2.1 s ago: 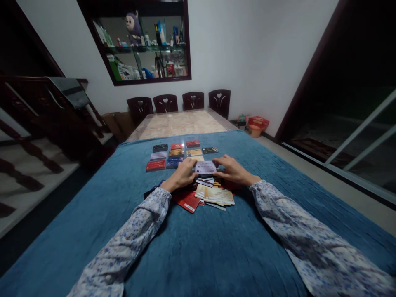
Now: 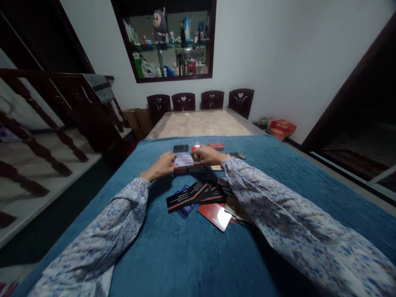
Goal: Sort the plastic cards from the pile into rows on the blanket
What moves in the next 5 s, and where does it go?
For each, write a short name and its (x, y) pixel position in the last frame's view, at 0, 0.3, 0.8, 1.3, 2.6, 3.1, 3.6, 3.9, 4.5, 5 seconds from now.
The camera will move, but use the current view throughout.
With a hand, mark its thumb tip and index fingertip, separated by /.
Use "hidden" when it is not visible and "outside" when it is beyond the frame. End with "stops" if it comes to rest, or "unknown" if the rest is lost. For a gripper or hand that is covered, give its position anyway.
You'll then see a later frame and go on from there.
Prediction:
left hand: (176, 167)/(178, 162) (172, 164)/(175, 159) (171, 161)/(173, 157) (173, 161)/(175, 157) (172, 162)/(175, 157) (172, 159)/(174, 157) (176, 158)/(177, 160) (181, 160)/(181, 163) (189, 176)/(189, 179) (193, 190)/(194, 195)
right hand: (194, 165)/(193, 160) (190, 163)/(190, 157) (187, 160)/(186, 155) (187, 161)/(188, 157) (188, 161)/(189, 157) (190, 156)/(190, 153) (199, 152)/(200, 153) (206, 155)/(206, 156) (216, 168)/(218, 169) (221, 179)/(223, 179)

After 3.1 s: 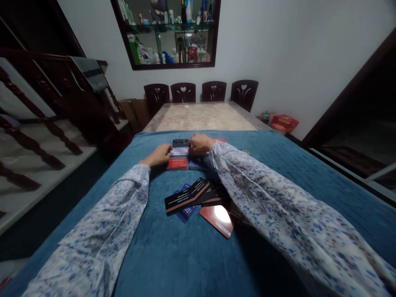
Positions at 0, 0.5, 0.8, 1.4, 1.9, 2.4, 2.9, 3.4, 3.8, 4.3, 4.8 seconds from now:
red plastic card: (217, 219) (217, 219) (217, 219) (217, 219) (217, 219) (217, 219) (217, 219) (213, 224) (210, 225) (208, 227) (209, 212)
left hand: (170, 154)/(172, 152) (175, 154)/(176, 155) (180, 156)/(180, 159) (190, 174)/(189, 177) (194, 189)/(194, 195) (208, 213)/(213, 207) (206, 223)/(209, 216) (200, 233)/(210, 220) (195, 232)/(201, 227) (199, 235)/(195, 237) (197, 212)/(199, 215)
right hand: (190, 151)/(189, 148) (199, 148)/(200, 148) (207, 151)/(207, 152) (219, 166)/(220, 166) (223, 178)/(225, 178) (224, 196)/(226, 196) (220, 212)/(221, 208) (221, 236)/(215, 217) (219, 241)/(213, 222) (218, 237)/(214, 227) (219, 209)/(215, 210)

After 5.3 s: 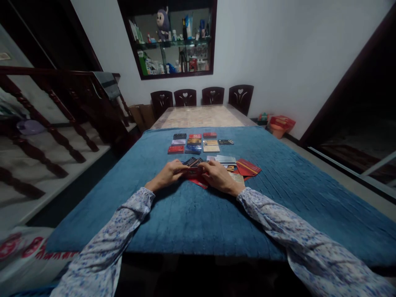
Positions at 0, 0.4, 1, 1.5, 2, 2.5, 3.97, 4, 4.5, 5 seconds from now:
red plastic card: (194, 172) (194, 170) (194, 168) (195, 167) (195, 164) (194, 160) (194, 145) (194, 145) (194, 139) (194, 137)
left hand: (185, 172)/(192, 170) (185, 173)/(189, 165) (185, 175)/(189, 162) (187, 174)/(190, 162) (185, 172)/(190, 161) (184, 166)/(189, 156) (186, 150)/(189, 143) (186, 150)/(189, 143) (187, 144)/(189, 138) (188, 140)/(190, 136)
right hand: (204, 172)/(198, 169) (206, 171)/(198, 165) (206, 171)/(198, 161) (205, 172)/(199, 158) (203, 171)/(201, 161) (201, 167)/(200, 159) (200, 149)/(200, 144) (200, 149)/(200, 144) (200, 143)/(201, 140) (200, 140)/(201, 138)

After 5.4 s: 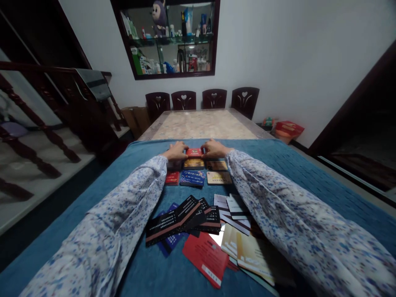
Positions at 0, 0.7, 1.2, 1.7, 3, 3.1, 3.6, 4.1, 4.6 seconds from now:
left hand: (187, 157)/(189, 151) (188, 158)/(190, 155) (186, 158)/(188, 156) (185, 158)/(189, 156) (185, 150)/(188, 153) (186, 151)/(188, 154) (188, 158)/(190, 160) (189, 167)/(194, 168) (200, 178)/(207, 180)
right hand: (202, 157)/(201, 152) (202, 157)/(202, 154) (202, 158)/(201, 153) (202, 156)/(202, 154) (208, 152)/(206, 152) (208, 153)/(206, 153) (211, 157)/(211, 158) (223, 164)/(222, 168) (239, 178)/(238, 181)

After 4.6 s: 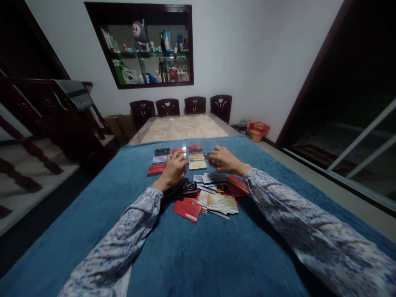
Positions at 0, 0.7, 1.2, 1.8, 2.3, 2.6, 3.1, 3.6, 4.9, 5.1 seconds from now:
left hand: (184, 166)/(189, 167) (202, 176)/(206, 177) (207, 187)/(207, 184) (208, 187)/(209, 185) (208, 186)/(207, 189) (206, 180)/(208, 183) (201, 178)/(211, 174) (200, 181)/(209, 173) (202, 183)/(208, 170) (202, 183)/(207, 171)
right hand: (211, 163)/(211, 165) (227, 175)/(227, 177) (221, 185)/(216, 179) (221, 184)/(217, 180) (222, 181)/(220, 181) (223, 177)/(221, 178) (223, 174)/(219, 172) (222, 180)/(217, 171) stops

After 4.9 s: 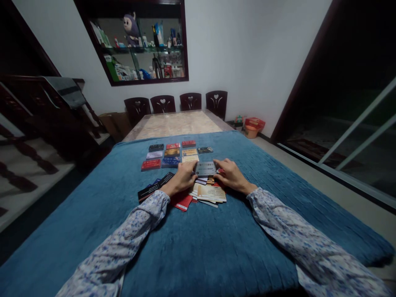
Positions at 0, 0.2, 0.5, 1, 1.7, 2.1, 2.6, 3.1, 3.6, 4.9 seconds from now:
pale blue-grey plastic card: (206, 168) (205, 169) (204, 170) (197, 171) (174, 168) (162, 163) (155, 157) stops
left hand: (194, 176)/(200, 164) (194, 176)/(199, 165) (193, 177)/(198, 167) (186, 178)/(190, 170) (164, 175)/(168, 167) (152, 170)/(156, 163) (146, 162)/(150, 156) stops
right hand: (214, 174)/(211, 162) (212, 176)/(210, 165) (211, 177)/(210, 167) (205, 177)/(203, 167) (182, 173)/(181, 165) (170, 168)/(170, 160) (162, 160)/(164, 155) stops

